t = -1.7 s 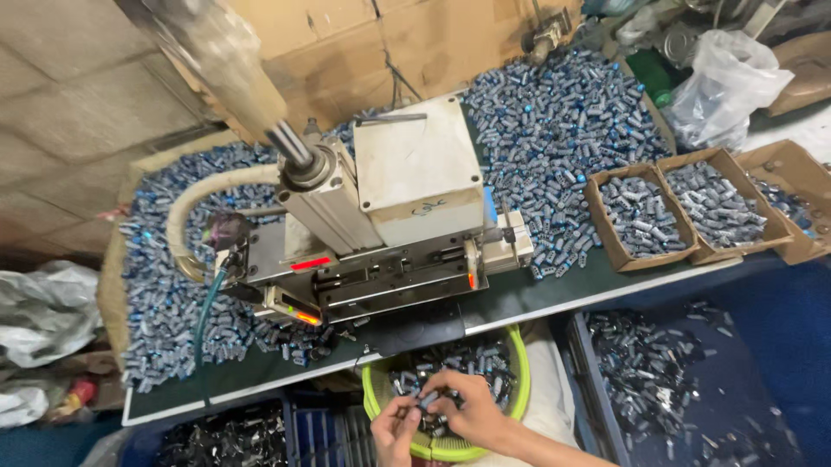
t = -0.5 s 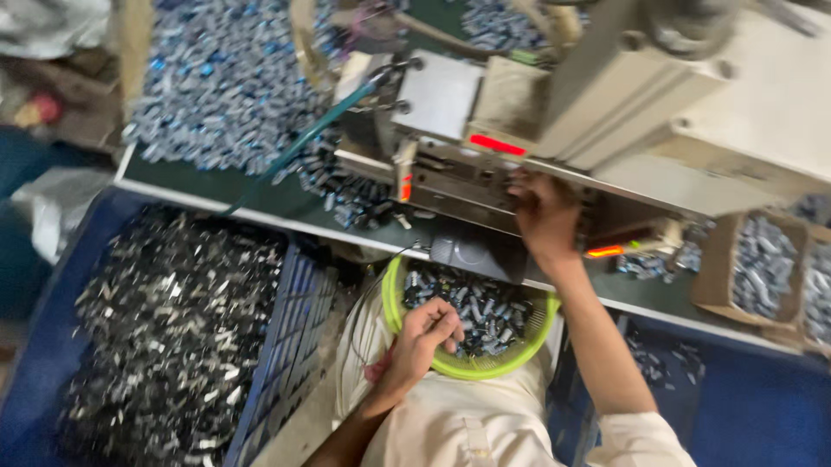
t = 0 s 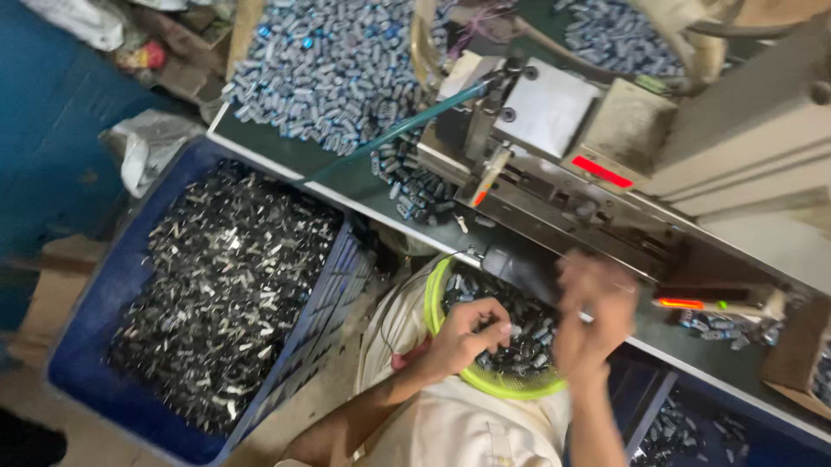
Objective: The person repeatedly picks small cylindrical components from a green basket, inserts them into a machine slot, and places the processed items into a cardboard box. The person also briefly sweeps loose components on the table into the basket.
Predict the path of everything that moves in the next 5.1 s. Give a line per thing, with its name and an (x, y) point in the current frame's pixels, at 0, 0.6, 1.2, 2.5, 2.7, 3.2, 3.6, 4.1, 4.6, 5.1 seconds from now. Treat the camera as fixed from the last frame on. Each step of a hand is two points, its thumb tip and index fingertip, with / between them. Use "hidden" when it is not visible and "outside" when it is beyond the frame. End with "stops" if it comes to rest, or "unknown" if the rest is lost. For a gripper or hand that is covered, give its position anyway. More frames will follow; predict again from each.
pile of blue-grey cylindrical components: (325, 71) (325, 71) (325, 71) (325, 71) (325, 71) (343, 23) (353, 1) outside (345, 2) (345, 2)
small blue-grey cylindrical component: (586, 315) (521, 319) (503, 308) hidden hidden hidden hidden hidden hidden hidden
left hand: (509, 327)/(509, 331) (496, 329)/(503, 318) (352, 329)/(354, 318) (345, 268)/(348, 256) (364, 215)/(355, 191) (241, 54)/(188, 63) (289, 31)/(241, 46) outside (305, 88)/(246, 66) (302, 76)/(243, 60)
right hand: (564, 297)/(558, 280) (515, 328)/(531, 319) (501, 323)/(506, 298) (683, 352)/(692, 357) (425, 293)/(423, 273) (339, 187)/(361, 136) (335, 152)/(361, 106) (355, 79)/(394, 37) (356, 190)/(375, 156) (344, 194)/(361, 156)

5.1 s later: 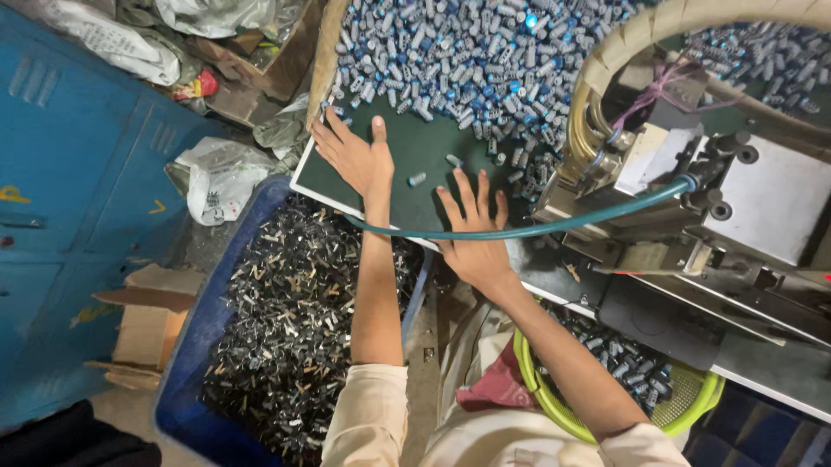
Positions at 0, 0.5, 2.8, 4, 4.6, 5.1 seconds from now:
small blue-grey cylindrical component: hidden hidden hidden hidden (673, 423) (720, 294)
left hand: (379, 110)/(319, 100) (419, 158)/(357, 128) (394, 132)/(363, 115) (559, 367)/(554, 360) (649, 420)/(643, 411) (579, 378)/(579, 380)
right hand: (431, 233)/(446, 191) (438, 248)/(465, 204) (452, 149)/(453, 116) (614, 374)/(618, 358) (632, 410)/(663, 411) (709, 298)/(728, 289)

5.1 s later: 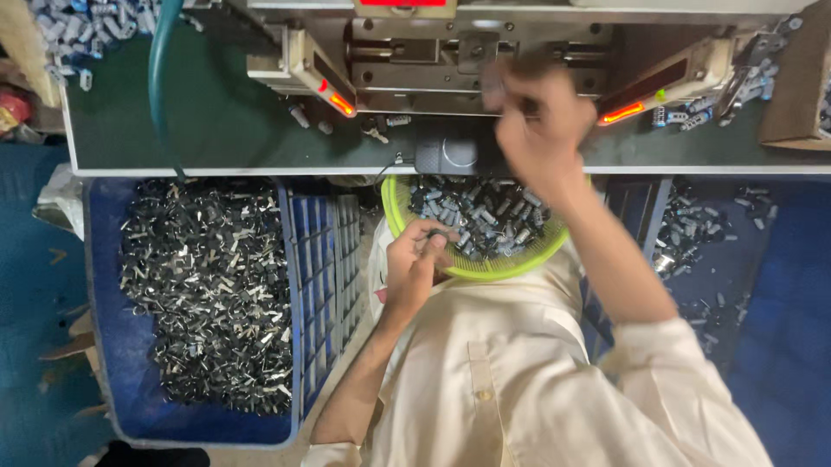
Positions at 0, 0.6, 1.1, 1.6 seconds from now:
small blue-grey cylindrical component: (493, 88) (473, 35) (473, 35) hidden
small blue-grey cylindrical component: hidden hidden (555, 23) (497, 223)
left hand: (440, 235)/(447, 237) (427, 241)/(434, 249) (452, 244)/(456, 251) (469, 245)/(454, 214)
right hand: (513, 99)/(512, 80) (509, 99)/(504, 73) (535, 63)/(545, 29) (500, 217)/(493, 208)

